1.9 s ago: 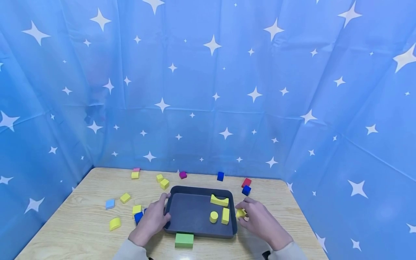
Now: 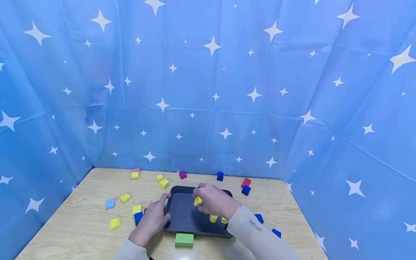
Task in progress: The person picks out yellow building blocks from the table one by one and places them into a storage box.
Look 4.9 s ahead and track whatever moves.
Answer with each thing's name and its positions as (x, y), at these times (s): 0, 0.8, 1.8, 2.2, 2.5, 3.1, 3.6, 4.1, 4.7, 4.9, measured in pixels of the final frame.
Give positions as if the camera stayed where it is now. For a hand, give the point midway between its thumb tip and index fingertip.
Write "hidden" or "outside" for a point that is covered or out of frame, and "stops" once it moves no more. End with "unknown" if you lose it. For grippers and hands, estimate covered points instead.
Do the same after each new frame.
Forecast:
small yellow block: (198, 201) (197, 205) (199, 210) stops
right hand: (200, 205) (200, 208) (204, 207) (207, 205) (210, 204) (220, 201) (229, 200) (238, 199) (237, 207) (238, 207)

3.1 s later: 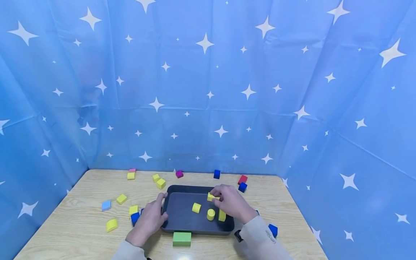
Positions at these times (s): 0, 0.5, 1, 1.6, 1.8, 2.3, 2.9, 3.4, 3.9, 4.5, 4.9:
left hand: (171, 204) (171, 204) (171, 203) (171, 203) (172, 203) (171, 202) (155, 195) (144, 204) (142, 208) stops
right hand: (216, 199) (226, 198) (234, 196) (234, 204) stops

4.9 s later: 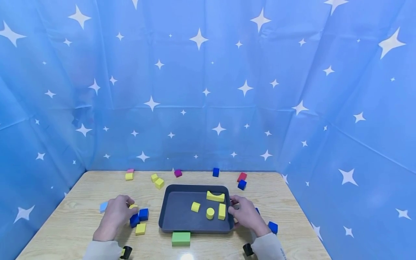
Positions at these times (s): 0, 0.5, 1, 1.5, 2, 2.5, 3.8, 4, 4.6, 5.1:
yellow cube block: (133, 207) (134, 204) (142, 200) (151, 201) (162, 205) (174, 213) (179, 217) stops
left hand: (140, 208) (141, 203) (148, 199) (158, 199) (169, 202) (183, 211) (181, 209) (177, 207) (147, 212) (149, 226)

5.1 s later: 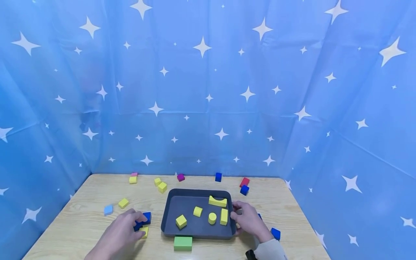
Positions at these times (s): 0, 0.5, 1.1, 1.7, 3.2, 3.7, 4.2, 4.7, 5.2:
yellow square block: (144, 232) (143, 232) (143, 232) (145, 232) (151, 218) (158, 215) (166, 214) (171, 212) (173, 213)
left hand: (151, 229) (153, 235) (153, 236) (155, 236) (160, 219) (167, 216) (175, 215) (179, 214) (179, 215)

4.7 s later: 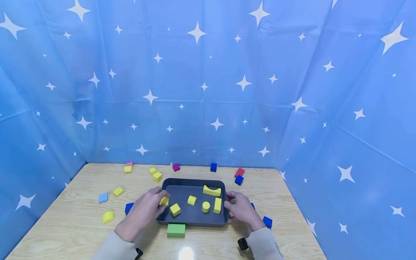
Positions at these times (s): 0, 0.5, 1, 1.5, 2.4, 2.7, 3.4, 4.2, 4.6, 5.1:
left hand: (173, 203) (173, 204) (175, 206) (173, 206) (166, 205) (162, 205) (151, 205) (128, 208) (122, 214) (119, 218)

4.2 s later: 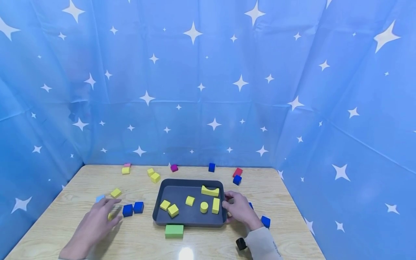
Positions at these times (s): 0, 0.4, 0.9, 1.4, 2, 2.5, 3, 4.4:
yellow rounded block: (109, 216) (109, 216) (107, 218) (108, 217) (111, 213) (119, 209) (133, 204) (167, 200)
left hand: (126, 209) (120, 215) (117, 219) (117, 219) (119, 214) (127, 209) (142, 205) (177, 202)

